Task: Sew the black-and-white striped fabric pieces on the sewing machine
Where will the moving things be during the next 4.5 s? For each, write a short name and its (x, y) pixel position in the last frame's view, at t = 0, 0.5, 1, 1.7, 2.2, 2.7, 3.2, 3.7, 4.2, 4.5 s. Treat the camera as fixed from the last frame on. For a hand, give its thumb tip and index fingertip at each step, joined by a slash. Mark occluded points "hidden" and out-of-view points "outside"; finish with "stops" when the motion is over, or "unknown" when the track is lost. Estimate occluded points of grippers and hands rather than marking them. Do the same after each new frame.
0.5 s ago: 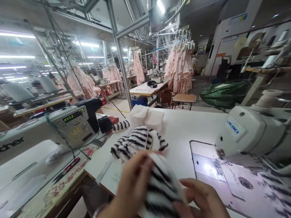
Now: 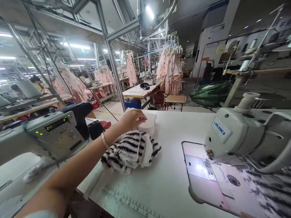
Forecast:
black-and-white striped fabric piece: (272, 195) outside hidden (196, 190) (198, 192) (202, 194) (215, 192) (220, 186) (222, 185) (217, 179)
thin white lining piece: (146, 121) (167, 143) outside hidden hidden hidden hidden hidden hidden hidden
left hand: (143, 122)/(144, 121) (169, 138)/(168, 139) outside (185, 182)/(174, 176) (192, 179)/(177, 173) (191, 167)/(188, 168) (204, 191)/(221, 186) (205, 187)/(218, 180) (205, 199)/(221, 206) (205, 197)/(215, 205)

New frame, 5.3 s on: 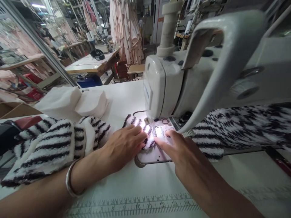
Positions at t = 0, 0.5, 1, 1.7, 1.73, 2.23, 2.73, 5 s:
black-and-white striped fabric piece: (140, 130) (138, 135) (143, 142) (153, 142) (153, 142) (145, 138) (143, 131) hidden
left hand: (143, 142)/(146, 140) (141, 143)/(150, 139) (141, 144)/(147, 144) (148, 145)/(155, 141) (148, 145)/(155, 140) (149, 156)/(151, 158) (149, 158)/(158, 147) unknown
right hand: (177, 149)/(154, 141) (168, 158)/(152, 142) (170, 159)/(150, 143) (173, 151)/(154, 139) (174, 151)/(155, 139) (192, 182)/(167, 154) (174, 166)/(157, 147) unknown

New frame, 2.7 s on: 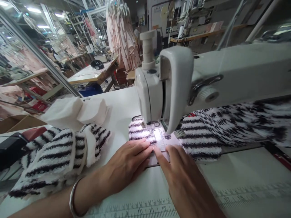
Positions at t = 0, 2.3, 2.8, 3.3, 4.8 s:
black-and-white striped fabric piece: (141, 134) hidden hidden outside hidden

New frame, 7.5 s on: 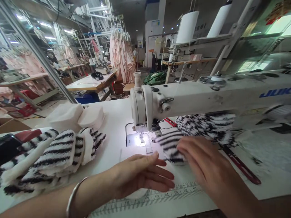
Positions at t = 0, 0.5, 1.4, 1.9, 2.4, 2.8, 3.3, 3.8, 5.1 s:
black-and-white striped fabric piece: (172, 145) (139, 169) (132, 169) (132, 170) (134, 171) (136, 159) (137, 159) (135, 153) (130, 139)
left hand: (159, 154)/(168, 167) (132, 161)/(136, 150) (129, 156)/(128, 149) (134, 147)/(132, 149) (134, 154)/(141, 149) (135, 152)/(144, 143) (134, 152)/(142, 144) (128, 166)/(139, 166) (132, 143)/(137, 144)
right hand: (185, 153)/(177, 154) (152, 178)/(148, 161) (141, 175)/(137, 161) (144, 178)/(138, 161) (154, 170)/(141, 156) (151, 156)/(141, 146) (158, 159)/(144, 147) (146, 191)/(137, 171) (147, 163)/(137, 147)

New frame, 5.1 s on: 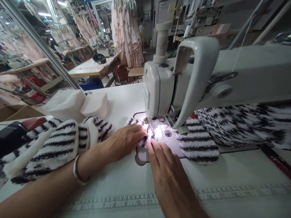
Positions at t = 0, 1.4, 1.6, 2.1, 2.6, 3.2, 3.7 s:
black-and-white striped fabric piece: (140, 132) (153, 142) (146, 138) (145, 139) (142, 128) (138, 117) (137, 116)
left hand: (142, 138)/(148, 138) (146, 148)/(153, 145) (152, 156)/(155, 151) (152, 162)/(155, 161) (151, 151)/(157, 148) (143, 133)/(143, 137) (141, 128)/(144, 131)
right hand: (162, 163)/(149, 142) (175, 147)/(155, 139) (184, 158)/(161, 144) (176, 176)/(157, 155) (173, 157)/(156, 143) (171, 164)/(154, 147) (167, 169)/(152, 155)

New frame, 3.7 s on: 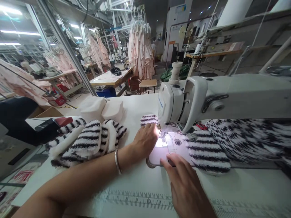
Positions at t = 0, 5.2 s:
black-and-white striped fabric piece: (149, 123) (65, 139)
black-and-white striped fabric piece: (207, 153) (170, 181)
left hand: (152, 134)/(155, 137) (169, 168)/(171, 167)
right hand: (177, 175)/(162, 159) (193, 185)/(183, 166)

